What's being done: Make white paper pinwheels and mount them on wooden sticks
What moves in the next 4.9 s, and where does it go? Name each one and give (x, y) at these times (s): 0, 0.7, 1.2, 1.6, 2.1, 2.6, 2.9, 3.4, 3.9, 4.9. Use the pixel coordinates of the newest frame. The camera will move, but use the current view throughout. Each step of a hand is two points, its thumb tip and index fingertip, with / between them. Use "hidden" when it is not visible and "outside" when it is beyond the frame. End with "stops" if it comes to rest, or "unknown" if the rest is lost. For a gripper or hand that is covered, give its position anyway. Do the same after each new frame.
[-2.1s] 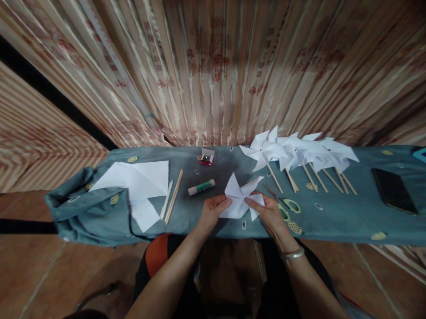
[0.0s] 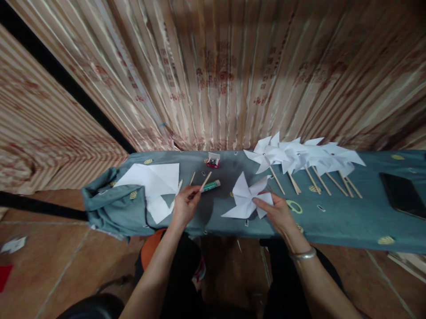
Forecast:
white paper pinwheel: (251, 198) (244, 213) (250, 204) (250, 208) (249, 210) (248, 214) (248, 213) (247, 213) (249, 209) (248, 208)
wooden stick: (198, 192) (237, 198) (241, 200) (240, 201) (240, 201) (239, 200) (239, 200) (240, 201) (241, 199) (238, 197)
left hand: (200, 193)/(203, 189) (244, 197)/(246, 200) (248, 203)/(249, 206) (248, 204)/(248, 204) (247, 206)/(247, 204) (247, 206)/(247, 204) (247, 205)/(246, 204) (246, 205)/(245, 206) (248, 203)/(247, 205) (244, 200)/(244, 200)
right hand: (254, 200)/(255, 198) (258, 212)/(253, 212) (272, 214)/(263, 200) (270, 219)/(263, 203) (272, 220)/(263, 205) (269, 225)/(261, 214) (268, 225)/(260, 211) (267, 226)/(260, 209) (271, 221)/(262, 207) (267, 221)/(260, 207)

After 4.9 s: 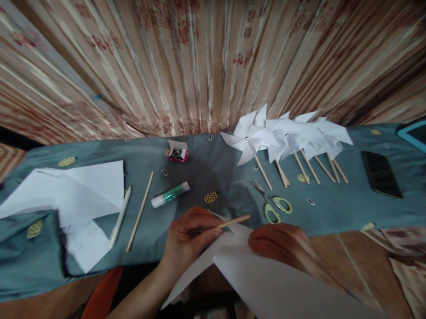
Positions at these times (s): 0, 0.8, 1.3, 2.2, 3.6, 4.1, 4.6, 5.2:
white paper pinwheel: (230, 249) (231, 253) (232, 252) (243, 244) (210, 248) stops
wooden stick: (212, 229) (218, 237) (221, 240) (223, 236) hidden (203, 313) (203, 307) outside
left hand: (223, 230)/(223, 227) (232, 240)/(229, 232) (231, 241)/(230, 235) (229, 237)/(231, 234) (209, 272)/(209, 273) (212, 275)/(209, 277) (216, 276)/(209, 272) (219, 284)/(211, 274)
right hand: (261, 275)/(249, 248) (264, 270)/(253, 249) (262, 272)/(254, 248) (258, 235)/(252, 233) (216, 249)/(222, 244) (217, 244)/(217, 242) (219, 244)/(219, 238) (219, 243)/(217, 238)

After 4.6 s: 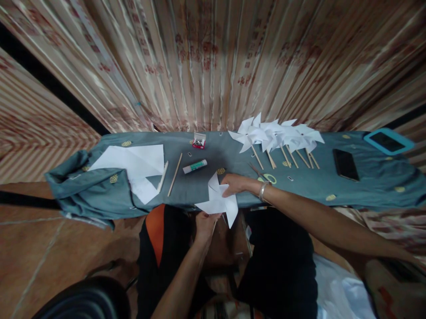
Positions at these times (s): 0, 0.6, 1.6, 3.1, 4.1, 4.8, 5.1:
left hand: (223, 211)/(218, 212) (225, 212)/(220, 212) (227, 212)/(221, 212) (225, 212)/(227, 214) (225, 210)/(229, 220) (222, 211)/(224, 224) (225, 211)/(228, 224)

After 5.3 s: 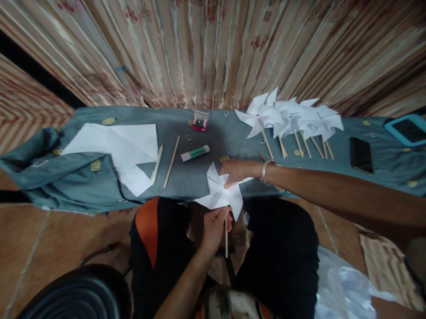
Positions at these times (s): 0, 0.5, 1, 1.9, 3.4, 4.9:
white paper pinwheel: (223, 190) (223, 190) (223, 190) (227, 162) (235, 108) (252, 116)
wooden stick: (226, 226) (210, 224) (223, 226) (220, 202) (230, 143) (238, 150)
left hand: (230, 206)/(233, 218) (222, 206)/(219, 218) (229, 206)/(230, 219) (229, 183)/(231, 188) (232, 147)/(229, 144) (240, 156)/(237, 152)
right hand: (229, 188)/(228, 187) (229, 188)/(227, 186) (228, 188)/(227, 187) (243, 134)/(238, 140) (225, 162)/(223, 167) (254, 135)/(250, 146)

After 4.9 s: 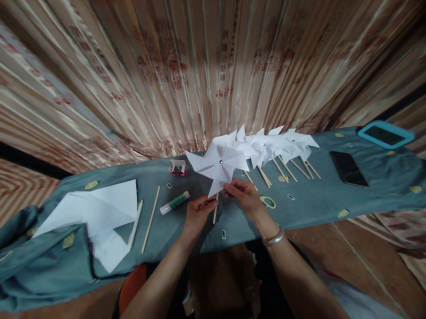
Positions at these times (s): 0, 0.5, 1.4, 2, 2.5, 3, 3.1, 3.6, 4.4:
right hand: (223, 185)/(226, 191) (257, 168)/(257, 172) (235, 181)/(235, 185) (221, 188)/(223, 195) (250, 172)/(249, 175) (249, 166)/(244, 168) (249, 167)/(245, 171) (244, 174)/(246, 184) (232, 182)/(231, 186)

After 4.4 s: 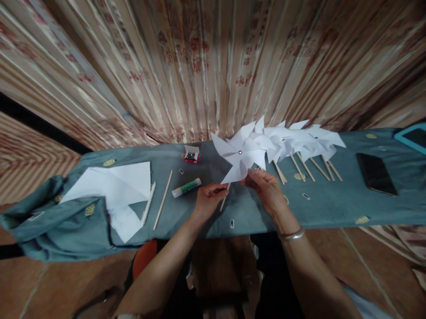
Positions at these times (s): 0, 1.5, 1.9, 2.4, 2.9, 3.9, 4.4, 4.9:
right hand: (249, 172)/(246, 176) (266, 165)/(265, 169) (259, 170)/(258, 172) (249, 175)/(248, 179) (244, 176)/(241, 183) (262, 169)/(262, 171) (255, 174)/(253, 178) (246, 177)/(244, 181)

